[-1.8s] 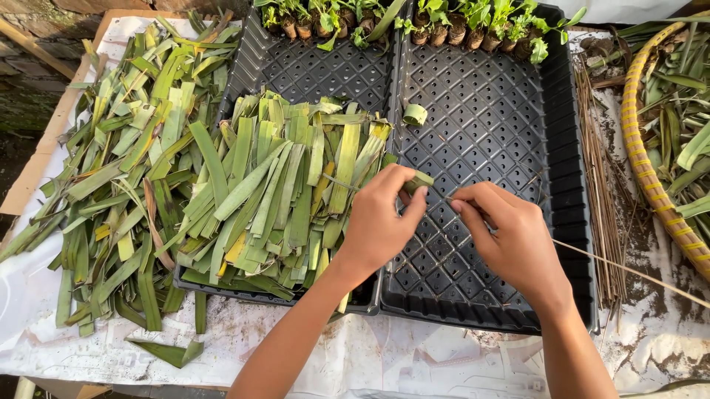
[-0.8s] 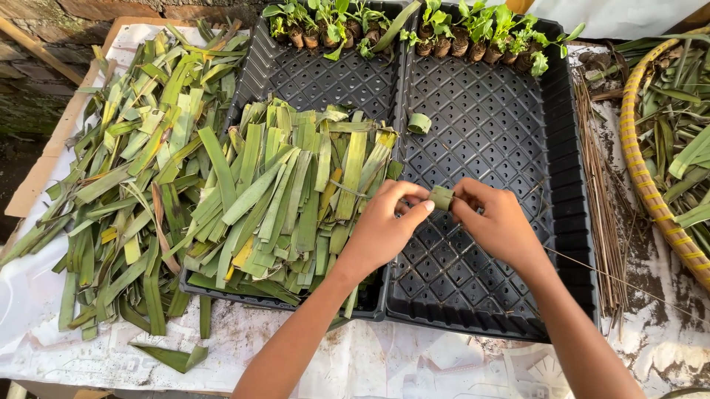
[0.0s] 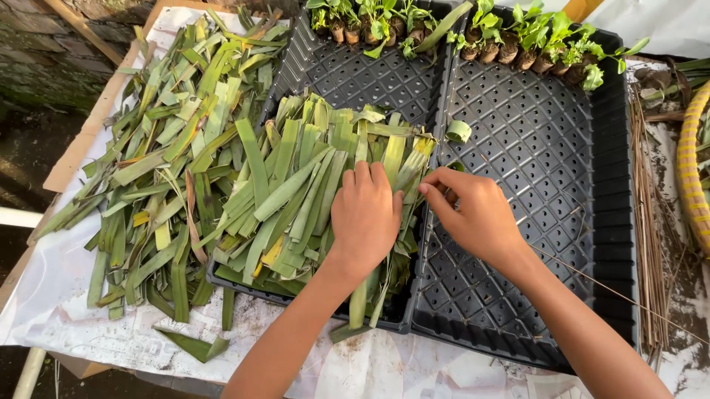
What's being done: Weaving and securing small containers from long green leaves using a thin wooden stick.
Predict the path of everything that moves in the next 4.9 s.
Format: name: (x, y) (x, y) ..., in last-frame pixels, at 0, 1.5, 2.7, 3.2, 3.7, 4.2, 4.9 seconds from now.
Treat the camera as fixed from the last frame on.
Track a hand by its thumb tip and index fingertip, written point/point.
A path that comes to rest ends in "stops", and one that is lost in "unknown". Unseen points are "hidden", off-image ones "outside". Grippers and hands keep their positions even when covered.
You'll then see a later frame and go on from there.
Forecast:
yellow-green leaf strip: hidden (471, 218) (470, 212) (468, 207) (466, 205) (495, 208) (486, 208)
left hand: (396, 196)/(378, 180) (468, 226)/(474, 215) (464, 214)/(478, 199) (463, 199)/(476, 182) (452, 202)/(472, 181) (474, 213)/(485, 204) (484, 213)/(486, 207)
right hand: (432, 186)/(421, 193) (511, 178)/(487, 157) (492, 200)/(485, 181) (485, 215)/(470, 208) (475, 225)/(484, 216) (502, 216)/(499, 220) (502, 212)/(484, 216)

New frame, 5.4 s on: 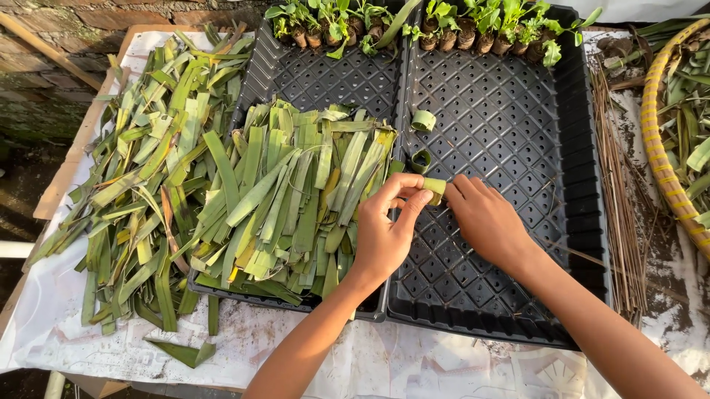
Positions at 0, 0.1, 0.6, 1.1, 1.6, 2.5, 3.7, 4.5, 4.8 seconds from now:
thin wooden stick: (555, 244) (554, 235) (594, 265) (602, 285) (603, 285) (600, 272) (581, 274) (589, 295) (565, 289)
yellow-green leaf strip: (434, 190) (432, 188) (435, 187) (465, 191) (470, 190) (463, 203) (459, 201) (456, 201) (441, 196)
left hand: (425, 189)/(428, 188) (426, 189)/(427, 187) (432, 194)/(429, 188) (460, 197)/(460, 190) (467, 201)/(467, 188) (448, 204)/(462, 202) (455, 209)/(465, 204) (455, 213)/(462, 206) (439, 204)/(432, 184)
right hand: (454, 201)/(455, 196) (455, 202)/(456, 200) (474, 214)/(462, 206) (491, 213)/(474, 215) (495, 216)/(478, 209) (485, 220)/(479, 219) (471, 208)/(463, 223) (475, 224)/(468, 227) (454, 223)/(442, 225)

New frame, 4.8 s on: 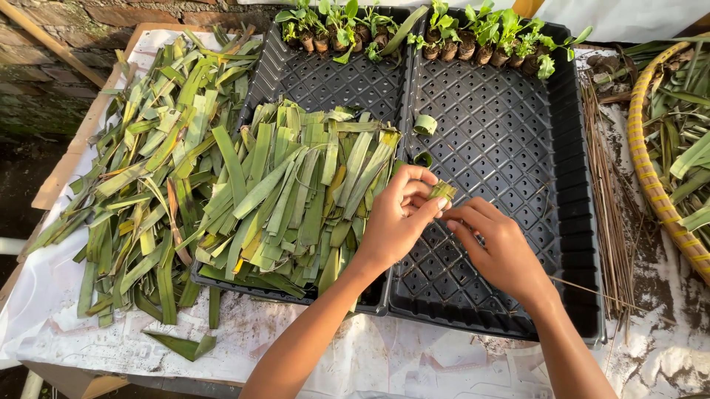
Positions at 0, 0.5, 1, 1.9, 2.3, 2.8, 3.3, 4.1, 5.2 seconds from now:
thin wooden stick: (560, 280) (605, 284) stops
yellow-green leaf strip: (443, 194) (446, 215) (448, 204) (446, 194) (443, 157) hidden hidden hidden (449, 179)
green leaf strip: hidden hidden hidden hidden hidden hidden hidden (348, 198) (368, 188)
left hand: (440, 202)/(434, 183) (442, 223)/(444, 203) (442, 212)/(441, 197) (431, 207)/(433, 188) (343, 185)/(351, 172) (322, 205)/(330, 190) (307, 195)/(306, 191) (323, 200)/(315, 193) (298, 171)/(286, 148)
right hand: (454, 220)/(443, 222) (454, 219)/(446, 197) (461, 211)/(460, 207) (456, 198)/(452, 200) (456, 151)/(452, 146) (374, 169)/(353, 159) (367, 177)/(353, 180) (350, 172)/(352, 165) (396, 157)/(394, 142)

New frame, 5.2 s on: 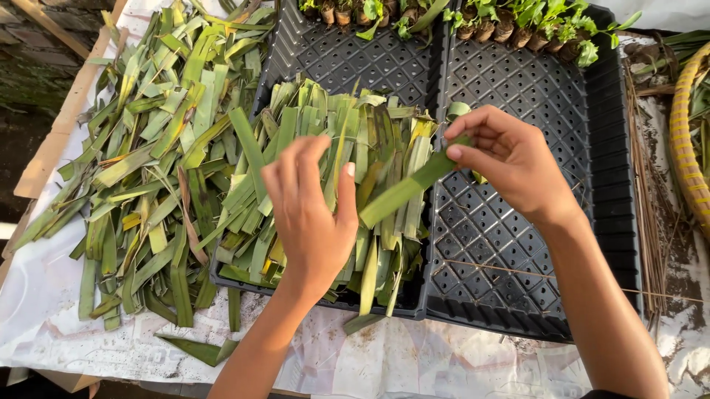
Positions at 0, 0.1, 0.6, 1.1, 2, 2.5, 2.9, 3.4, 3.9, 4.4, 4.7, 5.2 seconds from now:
thin wooden stick: (557, 277) (557, 277) (557, 277) (557, 277) (557, 277) (557, 277) (557, 277) (557, 277) (557, 277) (630, 288) (652, 275) (687, 306)
green leaf strip: (413, 184) (429, 195) (523, 250) (551, 248) (530, 229) (543, 225) (564, 217) (572, 228) (561, 218) (530, 208) (522, 191) (527, 190)
left hand: (343, 165)/(332, 139) (378, 169)/(353, 129) (532, 233)/(531, 245) (548, 236)/(558, 236) (510, 216)/(532, 196) (523, 229)/(553, 204) (546, 232)/(560, 223) (566, 246)/(582, 227) (555, 226)/(559, 228) (523, 212)/(521, 211) (517, 201)/(517, 195) (522, 196)/(526, 192)
right hand: (448, 151)/(446, 134) (466, 170)/(463, 152) (568, 216)/(570, 214) (563, 236)/(561, 233) (519, 257)/(539, 224) (542, 232)/(551, 239) (560, 222)/(554, 234) (572, 221)/(562, 236) (553, 218)/(549, 233) (480, 269)/(478, 253) (526, 247)/(502, 246) (559, 221)/(536, 230)

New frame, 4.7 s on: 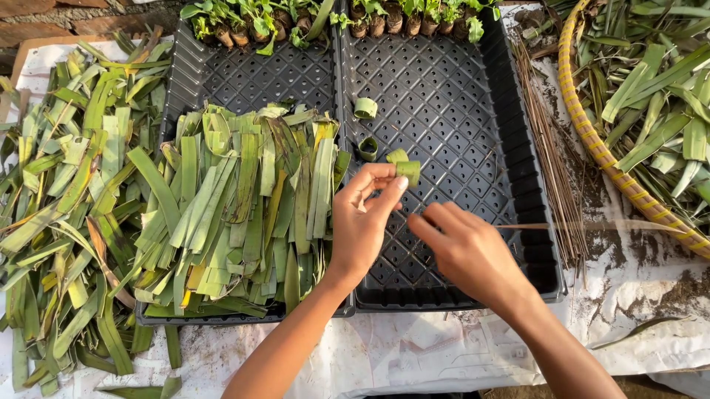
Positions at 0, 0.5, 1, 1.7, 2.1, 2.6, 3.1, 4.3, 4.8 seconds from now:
thin wooden stick: (552, 226) (560, 252) (567, 256) (556, 266) (550, 243) (549, 255) (541, 271) (549, 257) (555, 266)
green leaf strip: (408, 173) (403, 172) (416, 179) (421, 185) (430, 184) (415, 209) (414, 203) (422, 209) (423, 210)
left hand: (405, 184)/(407, 177) (400, 179)/(403, 174) (410, 191)/(416, 190) (418, 199)/(421, 204) (419, 191)/(430, 192) (407, 199)/(422, 206) (405, 195)/(420, 199) (411, 199)/(427, 204) (410, 201)/(428, 205)
right hand: (436, 224)/(415, 228) (432, 196)/(417, 208) (438, 198)/(424, 195) (443, 204)/(426, 203) (441, 191)/(437, 210) (435, 211)/(423, 221) (435, 209)/(426, 219) (450, 211)/(442, 219) (454, 214)/(441, 222)

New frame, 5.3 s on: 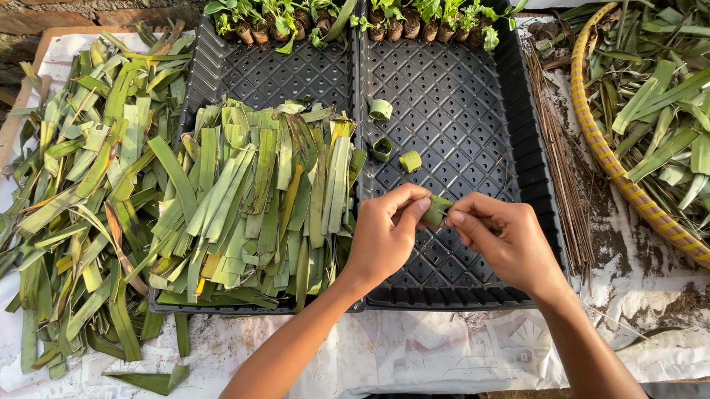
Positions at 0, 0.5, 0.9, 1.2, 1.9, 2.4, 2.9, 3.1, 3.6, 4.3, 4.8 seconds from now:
thin wooden stick: (575, 292) (557, 256) (556, 282) (563, 280) (554, 263) (536, 260) stops
green leaf strip: (436, 211) (435, 208) (439, 201) (436, 203) (425, 190) (428, 198) (432, 204) (436, 160) (412, 143) stops
pale green leaf strip with yellow tip: hidden hidden hidden hidden hidden hidden hidden hidden hidden (271, 178) (289, 189)
left hand: (423, 199)/(438, 207) (420, 200)/(437, 204) (432, 208)/(443, 198) (430, 211)/(437, 207) (425, 198)/(431, 193) (421, 206)/(417, 178) (417, 205)/(419, 186) (406, 197)/(413, 179) (325, 225)/(324, 204) (249, 219)/(249, 219) (254, 255)/(251, 243)
right hand: (459, 211)/(451, 234) (459, 212)/(441, 221) (455, 206)/(448, 214) (452, 213)/(440, 215) (459, 203)/(457, 215) (433, 213)/(423, 204) (451, 210)/(441, 224) (456, 167)/(444, 184) (379, 214)/(372, 212) (335, 205)/(311, 196) (281, 256)/(277, 246)

